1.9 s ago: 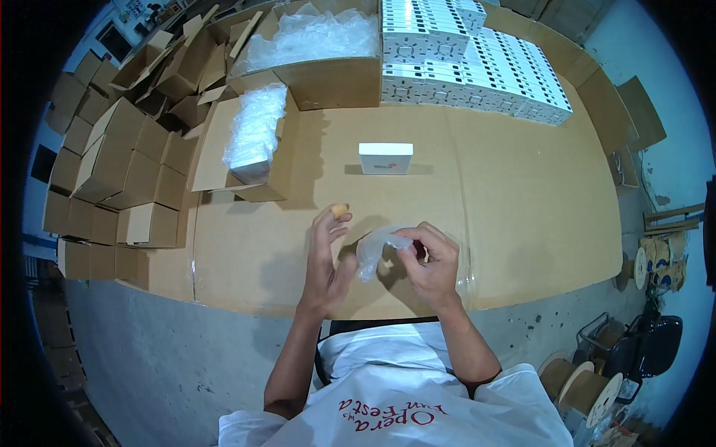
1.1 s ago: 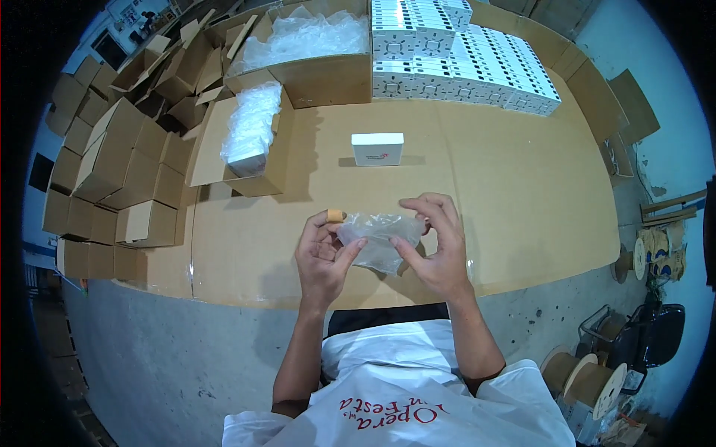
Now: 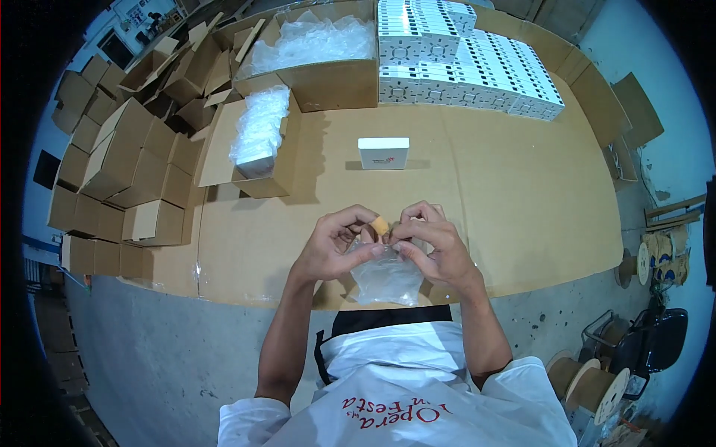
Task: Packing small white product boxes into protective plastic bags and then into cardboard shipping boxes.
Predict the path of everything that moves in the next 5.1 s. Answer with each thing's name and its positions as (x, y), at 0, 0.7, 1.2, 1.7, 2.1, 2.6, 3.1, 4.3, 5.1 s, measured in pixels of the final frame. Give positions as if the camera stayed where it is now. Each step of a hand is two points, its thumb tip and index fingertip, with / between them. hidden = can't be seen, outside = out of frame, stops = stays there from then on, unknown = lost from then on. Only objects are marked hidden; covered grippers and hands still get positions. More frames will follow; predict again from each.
small white box with red logo: (384, 153) (384, 153) (384, 153) (381, 152) (382, 149) (387, 139) (379, 161) (363, 178) (372, 171)
clear plastic bag: (386, 274) (382, 265) (366, 240) (366, 225) (361, 206) (360, 202) (361, 207) (370, 194) (377, 159)
left hand: (379, 253)/(378, 231) (351, 233)/(352, 223) (374, 263)/(361, 219) (364, 239)/(357, 219) (359, 219)/(353, 202) (358, 216)/(353, 198) (356, 217)/(349, 197) (358, 185)/(356, 176) (334, 148)/(349, 135)
right hand: (398, 251)/(392, 240) (402, 244)/(403, 236) (394, 239)/(394, 233) (400, 159)/(396, 137) (402, 152)/(400, 136) (413, 147)/(418, 141) (406, 159)/(412, 150) (395, 172)/(398, 162) (415, 145)/(417, 141)

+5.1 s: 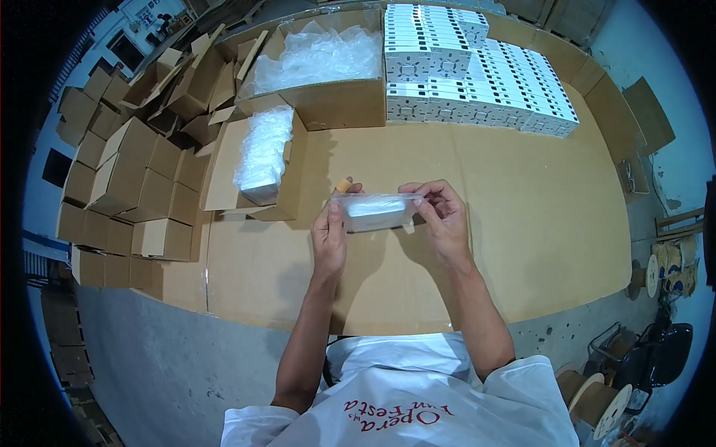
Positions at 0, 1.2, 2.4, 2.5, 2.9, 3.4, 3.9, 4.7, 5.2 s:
small white box with red logo: (375, 212) (381, 242) (375, 219) (380, 220) (381, 223) (269, 183) (254, 207) (265, 213) (259, 209)
clear plastic bag: (376, 212) (385, 249) (380, 220) (386, 220) (388, 222) (278, 179) (260, 204) (267, 211) (260, 208)
left hand: (332, 201)/(348, 182) (358, 281)/(368, 271) (333, 207)/(345, 200) (340, 217)/(348, 205) (343, 246)/(329, 220) (314, 269)/(311, 258) (309, 269)/(304, 258) (314, 270)/(314, 260) (322, 258)/(321, 247)
right hand: (415, 198)/(417, 194) (406, 275)/(393, 270) (383, 226)/(377, 210) (382, 228)/(378, 210) (373, 233)/(371, 218) (242, 212)/(242, 200) (223, 228)/(220, 215) (235, 230)/(241, 228) (247, 219)/(243, 211)

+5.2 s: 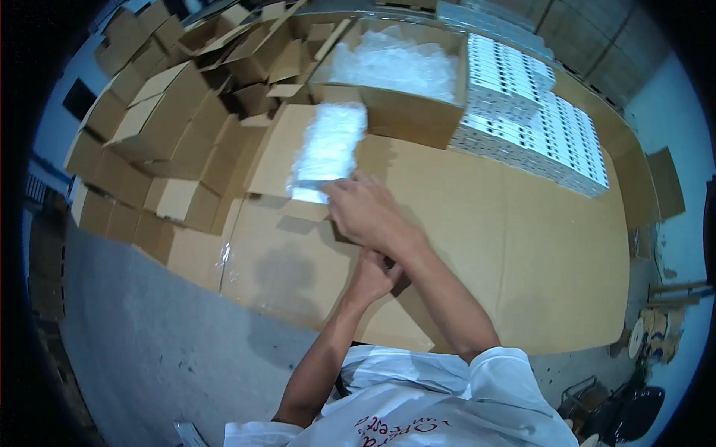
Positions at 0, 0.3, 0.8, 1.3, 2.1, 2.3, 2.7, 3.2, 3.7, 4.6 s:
small white box with red logo: hidden hidden (577, 73) (569, 68) (528, 165) (475, 206) (467, 195) (464, 210) stops
left hand: (405, 261)/(403, 250) (428, 239)/(427, 234) (480, 211)/(479, 208) (482, 195)/(483, 188) (472, 202)/(465, 182) (459, 198)/(460, 186) (453, 205)/(453, 186) (455, 218)/(454, 195) (455, 214)/(455, 193) (473, 92)/(465, 72)
right hand: (341, 203)/(335, 192) (435, 154)/(426, 134) (585, 74)/(586, 64) (579, 77)/(581, 65) (550, 175)/(555, 161) (505, 217)/(508, 200) (493, 221)/(499, 210) (489, 224)/(496, 207) (488, 220)/(493, 202) (486, 219)/(498, 191)

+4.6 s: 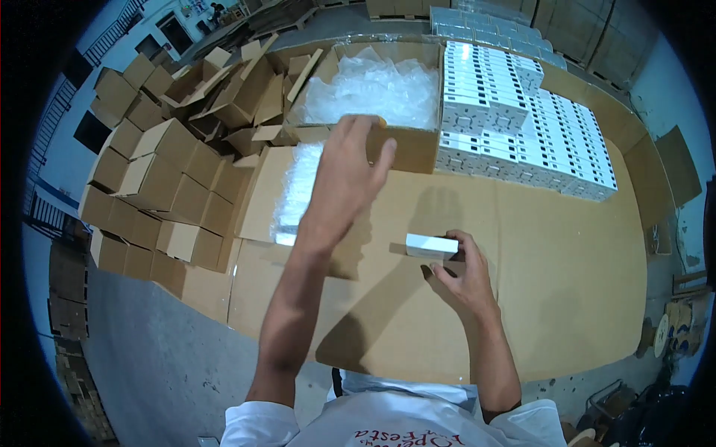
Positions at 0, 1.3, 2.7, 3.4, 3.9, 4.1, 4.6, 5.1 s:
clear plastic bag: hidden hidden (427, 335) (413, 352) (403, 348) (403, 345) (402, 338) (403, 319)
left hand: (385, 144)/(374, 121) (350, 73)/(349, 61) (412, 332)/(404, 297) (405, 334)/(410, 318) (403, 322)/(403, 312) (400, 317)/(399, 307) (402, 347)/(376, 284) (401, 337)/(395, 299)
right hand: (434, 268)/(449, 236) (436, 260)/(454, 219) (450, 333)/(449, 329) (433, 337)/(429, 334) (435, 333)/(434, 328) (430, 333)/(433, 327) (431, 328)/(433, 324) (435, 321)/(432, 315)

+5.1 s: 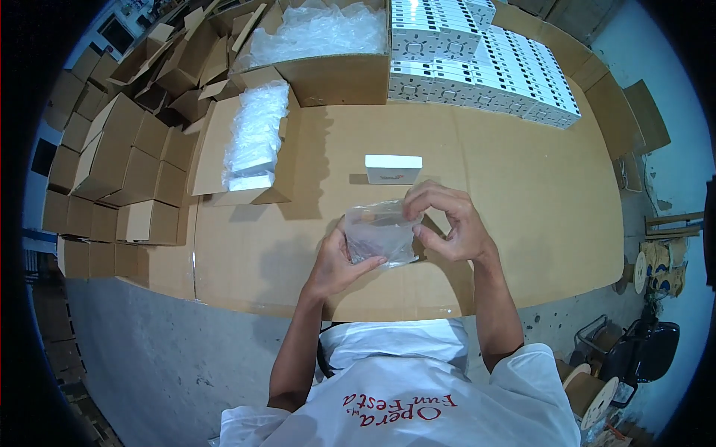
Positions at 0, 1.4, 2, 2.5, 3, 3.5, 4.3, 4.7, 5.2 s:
small white box with red logo: (393, 169) (396, 176) (393, 197) (384, 208) (382, 177) (382, 181) (383, 175) (384, 176) (385, 181)
clear plastic bag: (381, 234) (380, 230) (380, 234) (387, 231) (386, 198) (380, 198) (384, 183) (383, 178) (385, 175)
left hand: (383, 261)/(368, 218) (380, 247)/(364, 209) (380, 248)/(366, 211) (379, 228)/(373, 213) (370, 188)/(367, 173) (348, 183)/(348, 166) (348, 170)/(339, 148) stops
right hand: (421, 226)/(417, 216) (434, 183)/(444, 176) (427, 194)/(436, 185) (414, 199)/(419, 187) (402, 189)/(404, 172) (407, 181)/(403, 168) (414, 165)/(407, 159) (415, 163)/(408, 153) (423, 167)/(419, 162)

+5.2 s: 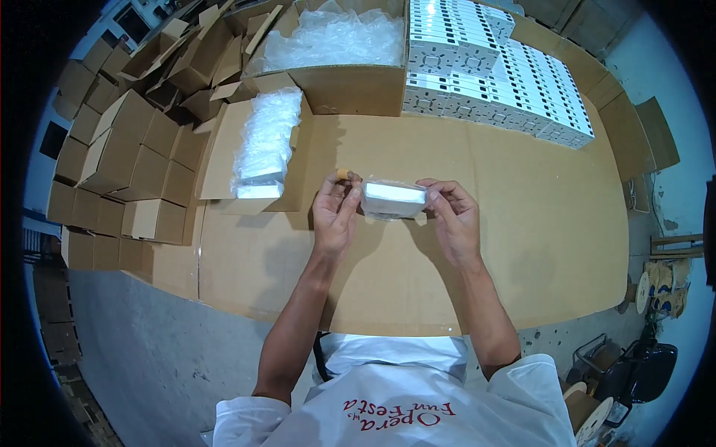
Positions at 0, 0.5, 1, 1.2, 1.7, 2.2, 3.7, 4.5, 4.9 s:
small white box with red logo: (394, 199) (400, 201) (400, 210) (405, 216) (397, 205) (398, 212) (395, 203) (396, 203) (376, 209)
clear plastic bag: (394, 200) (400, 199) (400, 206) (405, 213) (400, 202) (398, 208) (397, 197) (397, 204) (376, 210)
left hand: (357, 192)/(349, 173) (349, 193)/(343, 170) (384, 208)/(382, 186) (381, 207)/(389, 199) (380, 201)/(381, 179) (378, 212)/(378, 193) (370, 186)/(378, 196) (379, 209)/(379, 187) (369, 217)/(367, 197)
right hand: (432, 193)/(429, 188) (443, 189)/(439, 179) (423, 205)/(420, 186) (429, 209)/(423, 198) (423, 211)/(426, 183) (418, 218)/(413, 200) (421, 192)/(416, 185) (410, 209)/(410, 191) (397, 218)/(398, 204)

